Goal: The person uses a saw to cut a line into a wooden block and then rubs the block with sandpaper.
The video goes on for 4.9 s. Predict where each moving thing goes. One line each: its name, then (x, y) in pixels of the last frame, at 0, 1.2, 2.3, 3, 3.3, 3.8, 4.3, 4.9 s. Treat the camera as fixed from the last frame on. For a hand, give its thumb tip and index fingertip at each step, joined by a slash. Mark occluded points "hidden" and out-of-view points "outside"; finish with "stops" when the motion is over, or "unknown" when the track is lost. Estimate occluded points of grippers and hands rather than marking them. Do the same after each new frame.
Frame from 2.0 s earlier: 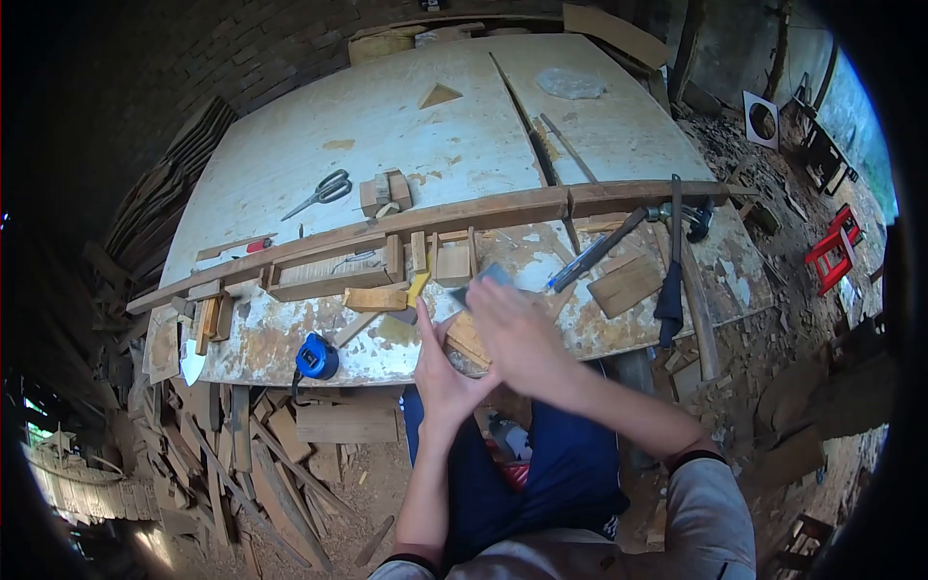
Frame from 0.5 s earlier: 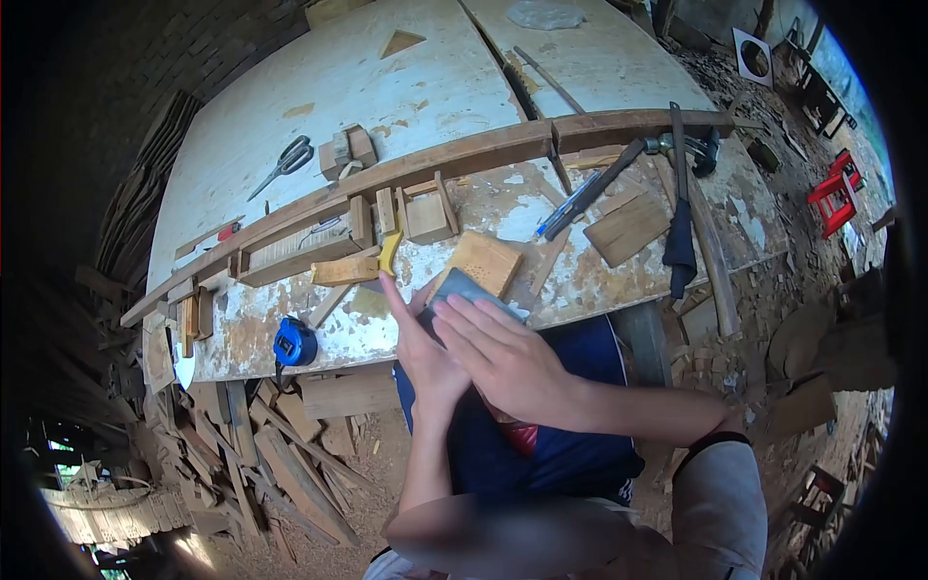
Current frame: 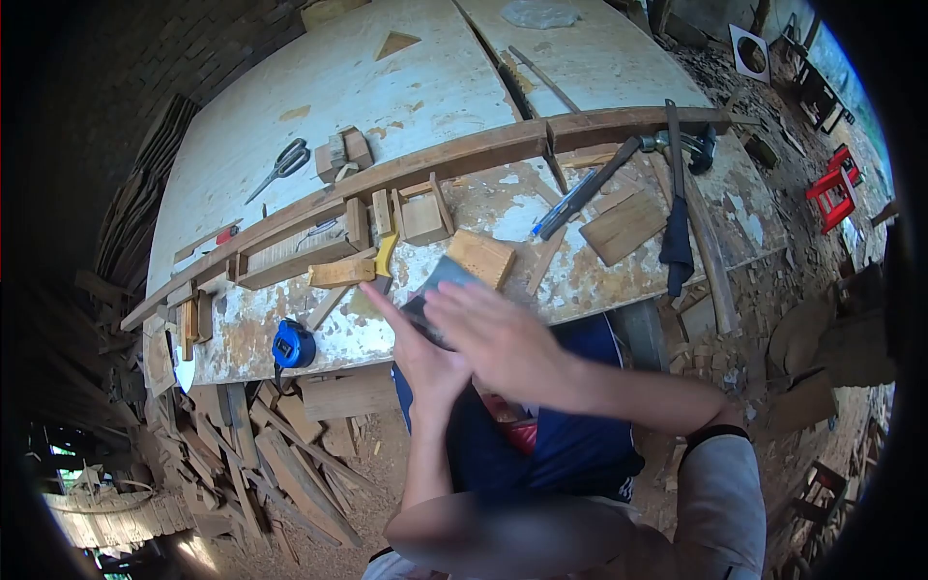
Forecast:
wooden block: (473, 268) (470, 274) (447, 243) (428, 271) (424, 278) (424, 277) (426, 275) (416, 291)
gray-blue sandpaper: (442, 290) (471, 297) (413, 259) (441, 202) (428, 220) (430, 212) (425, 206) (407, 249)
left hand: (480, 320)/(357, 283) (479, 323)/(406, 269) (435, 295)/(333, 270) (431, 289)/(331, 274) (434, 294)/(326, 277) (440, 297)/(326, 283) stops
right hand: (468, 324)/(447, 285) (483, 332)/(464, 299) (429, 324)/(406, 285) (440, 284)/(420, 250) (436, 296)/(418, 263) (434, 293)/(411, 265) (438, 274)/(418, 246) (432, 301)/(408, 271)

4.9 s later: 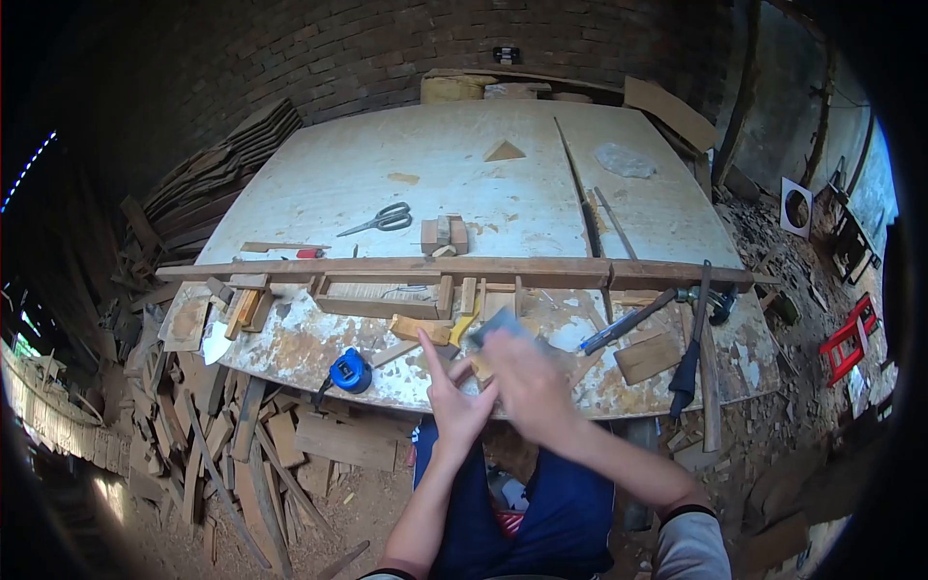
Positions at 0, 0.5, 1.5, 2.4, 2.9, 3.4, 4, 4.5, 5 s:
wooden block: (484, 364) (491, 361) (514, 343) (504, 360) (533, 354) (532, 351) (526, 348) stops
gray-blue sandpaper: (497, 329) (512, 319) (483, 351) (518, 311) (507, 368) (501, 359) (508, 354) (512, 340) (504, 355)
left hand: (495, 376)/(410, 335) (499, 372)/(416, 331) (501, 375)/(417, 331) (517, 385)/(475, 321) (517, 388)/(442, 322) (518, 389)/(440, 324) stops
right hand: (502, 373)/(493, 345) (505, 369)/(496, 341) (496, 379)/(487, 351) (516, 346)/(511, 324) (519, 396)/(508, 366) (511, 390)/(500, 362) (523, 381)/(516, 352) (525, 374)/(517, 346) (520, 384)/(513, 356)

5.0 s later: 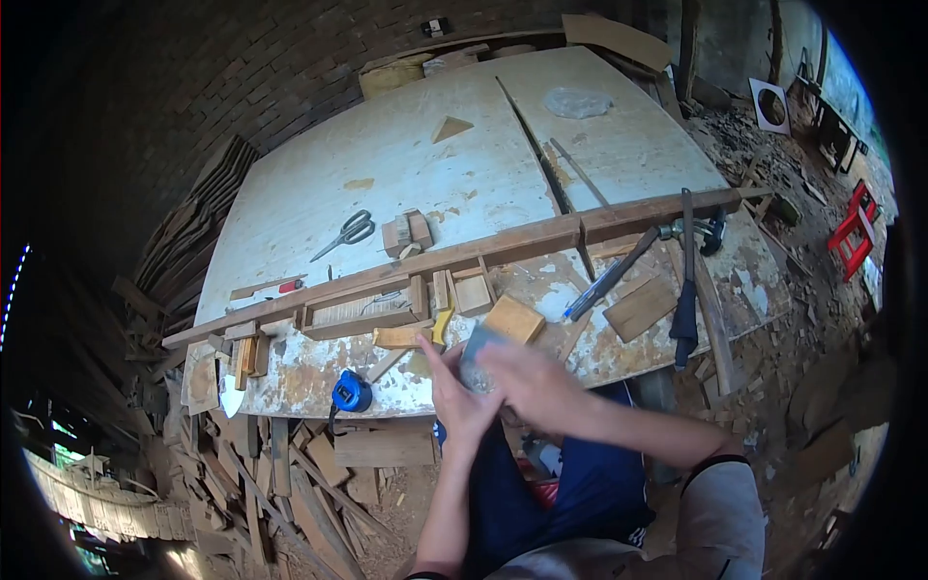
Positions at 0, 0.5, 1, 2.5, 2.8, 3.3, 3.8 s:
wooden block: (508, 325) (510, 323) (506, 330) (488, 345) (502, 322) stops
gray-blue sandpaper: (483, 347) (483, 343) (493, 328) (494, 294) (464, 335) stops
left hand: (503, 370)/(413, 337) (506, 372)/(412, 338) (507, 374)/(409, 340) (489, 359)/(455, 331) (490, 358)/(419, 326) (493, 358)/(411, 329) (493, 357)/(410, 329)
right hand: (506, 372)/(492, 346) (506, 364)/(491, 339) (509, 365)/(495, 338) (501, 329)/(490, 305) (487, 361)/(474, 331) stops

